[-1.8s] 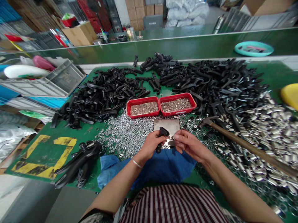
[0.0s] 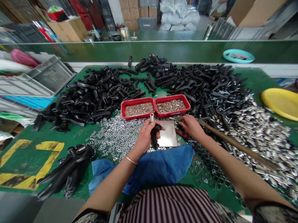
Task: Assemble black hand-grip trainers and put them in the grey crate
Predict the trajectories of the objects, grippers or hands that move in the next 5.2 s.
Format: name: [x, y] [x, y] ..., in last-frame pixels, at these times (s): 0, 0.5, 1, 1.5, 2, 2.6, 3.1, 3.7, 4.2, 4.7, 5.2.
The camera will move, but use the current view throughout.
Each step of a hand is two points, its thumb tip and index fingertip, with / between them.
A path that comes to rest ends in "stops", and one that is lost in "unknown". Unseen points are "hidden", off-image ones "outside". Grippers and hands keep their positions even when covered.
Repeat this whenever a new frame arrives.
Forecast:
black grip handle with spring: [155, 134] [161, 129] [167, 134] [155, 131] [167, 135] [164, 137] [169, 139] [169, 134] [169, 141] [167, 143] [164, 134]
left hand: [158, 125]/[159, 127] [164, 123]/[166, 125] [169, 127]/[169, 128] [158, 121]/[159, 123] [172, 124]/[171, 128] [165, 122]/[165, 126] [170, 123]/[170, 127] [170, 127]/[169, 129] [170, 134]/[170, 135] [169, 133]/[169, 135] [170, 116]/[171, 117]
right hand: [178, 124]/[178, 124] [174, 124]/[175, 124] [172, 137]/[173, 134] [206, 125]/[204, 125] [229, 113]/[226, 112] [203, 121]/[205, 116] [177, 131]/[179, 127] [174, 133]/[175, 139] [172, 137]/[171, 149] [171, 143]/[171, 151] [195, 142]/[192, 145]

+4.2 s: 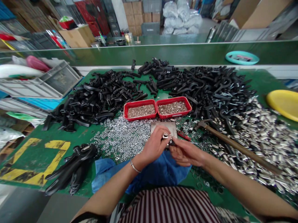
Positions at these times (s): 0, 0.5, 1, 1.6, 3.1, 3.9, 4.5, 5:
wooden-handled claw hammer: [238, 147] [238, 147] [238, 147] [230, 141] [203, 137] [217, 137] [219, 146] [219, 146]
black grip handle with spring: [169, 142] [168, 144] [165, 135] hidden [164, 136] [167, 135] [180, 138] [178, 164]
black hooked grip handle: hidden hidden hidden hidden hidden hidden [143, 96] [160, 104]
left hand: [170, 134]/[170, 136] [169, 134]/[169, 136] [171, 117]/[172, 118] [166, 107]/[166, 108] [168, 132]/[165, 131] [174, 141]/[164, 126] [143, 98]/[141, 97] [163, 103]/[164, 99]
right hand: [172, 138]/[171, 150] [172, 144]/[171, 152] [195, 143]/[192, 146] [216, 136]/[217, 133] [192, 136]/[189, 132] [191, 128]/[190, 122] [189, 136]/[189, 134] [183, 142]/[178, 147]

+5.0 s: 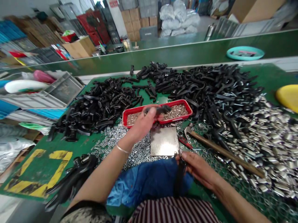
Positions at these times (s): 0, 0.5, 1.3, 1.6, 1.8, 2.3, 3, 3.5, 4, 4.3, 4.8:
black grip handle with spring: [180, 173] [177, 161] [177, 170] [174, 171] [174, 168] [176, 181] [164, 151] stops
black hooked grip handle: [157, 110] [168, 157] [164, 158] [164, 152] [164, 154] [163, 173] [156, 147] [156, 147] [161, 142] [162, 140] [164, 139]
left hand: [158, 111]/[160, 106] [172, 159]/[169, 148] [170, 145]/[169, 150] [168, 149]/[166, 148] [167, 152]/[165, 149] [176, 168]/[174, 149] [163, 113]/[162, 115] [165, 113]/[165, 114] [165, 139]/[163, 141] [166, 141]/[166, 142] [168, 146]/[167, 145]
right hand: [183, 151]/[178, 155] [180, 144]/[178, 146] [172, 147]/[176, 149] [172, 149]/[175, 152] [172, 151]/[175, 156] [170, 160]/[164, 158] [171, 112]/[172, 112] [167, 111]/[168, 110] [167, 110]/[168, 109] [169, 126]/[170, 127] [172, 132]/[173, 134]

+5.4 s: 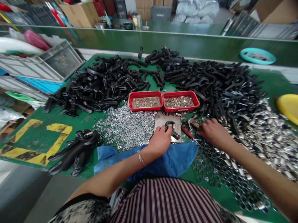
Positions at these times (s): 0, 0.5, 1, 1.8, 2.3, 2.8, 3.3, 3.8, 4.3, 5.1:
wooden-handled claw hammer: [221, 141] [208, 140] [224, 137] [224, 140] stops
small red-handled tool: [188, 133] [188, 133] [188, 133] [181, 114] [180, 115] [178, 117] [170, 116] [193, 129] hidden hidden
black grip handle with spring: [173, 134] [173, 134] [169, 137] [165, 134] stops
black hooked grip handle: [167, 128] [167, 127] [176, 134] [174, 135] [174, 135] [173, 136] [172, 138] [173, 135] stops
left hand: [170, 138]/[171, 134] [171, 137]/[171, 133] [167, 130]/[165, 121] [168, 134]/[167, 123] [168, 134]/[166, 123] [168, 134]/[166, 123] [168, 133]/[166, 124] [164, 122]/[163, 115] [141, 101]/[142, 102] [155, 121]/[156, 121]
right hand: [198, 128]/[203, 128] [189, 129]/[193, 134] [200, 124]/[202, 124] [176, 114]/[177, 114] [175, 114]/[176, 114] [171, 119]/[173, 118] [166, 117]/[169, 118] [191, 122]/[195, 123] [153, 102]/[154, 103] [177, 120]/[178, 122]

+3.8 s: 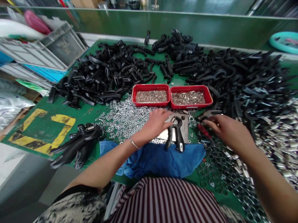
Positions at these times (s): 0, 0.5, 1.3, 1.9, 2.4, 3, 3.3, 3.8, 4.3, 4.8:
wooden-handled claw hammer: [239, 145] [239, 145] [239, 145] [239, 145] [239, 145] [239, 145] [239, 142] [221, 145] [207, 144] [206, 146]
small red-handled tool: [204, 131] hidden hidden [201, 136] stops
black grip handle with spring: [169, 135] [169, 135] [169, 135] [170, 135] [171, 137] [172, 141] [172, 138] stops
left hand: [171, 120]/[171, 112] [147, 95]/[147, 96] [161, 119]/[162, 119] [168, 125]/[167, 126] [174, 125]/[171, 125] [177, 130]/[174, 130] [171, 124]/[172, 123] [150, 96]/[150, 96] [152, 93]/[153, 94] [176, 115]/[176, 117]
right hand: [202, 123]/[206, 124] [160, 97]/[161, 97] [186, 120]/[187, 121] [176, 126]/[175, 127] [176, 128]/[175, 128] [209, 133]/[206, 130] [224, 135]/[227, 132] [213, 143]/[214, 145] [197, 139]/[198, 140] [202, 137]/[198, 140]

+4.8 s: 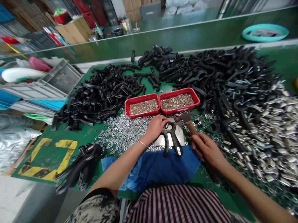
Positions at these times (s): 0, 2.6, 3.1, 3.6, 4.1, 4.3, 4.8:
bunch of black hand-grip trainers: [81, 165] [61, 181] [31, 192] [51, 188] outside outside [84, 205]
left hand: [167, 120]/[168, 122] [60, 165]/[74, 168] [46, 201]/[66, 173] [71, 200]/[81, 172] outside [51, 222]/[70, 215] [89, 193]/[93, 196]
right hand: [193, 137]/[192, 140] [77, 163]/[81, 171] [36, 202]/[47, 167] [47, 167]/[47, 177] outside outside/[65, 220] [94, 210]/[88, 199]

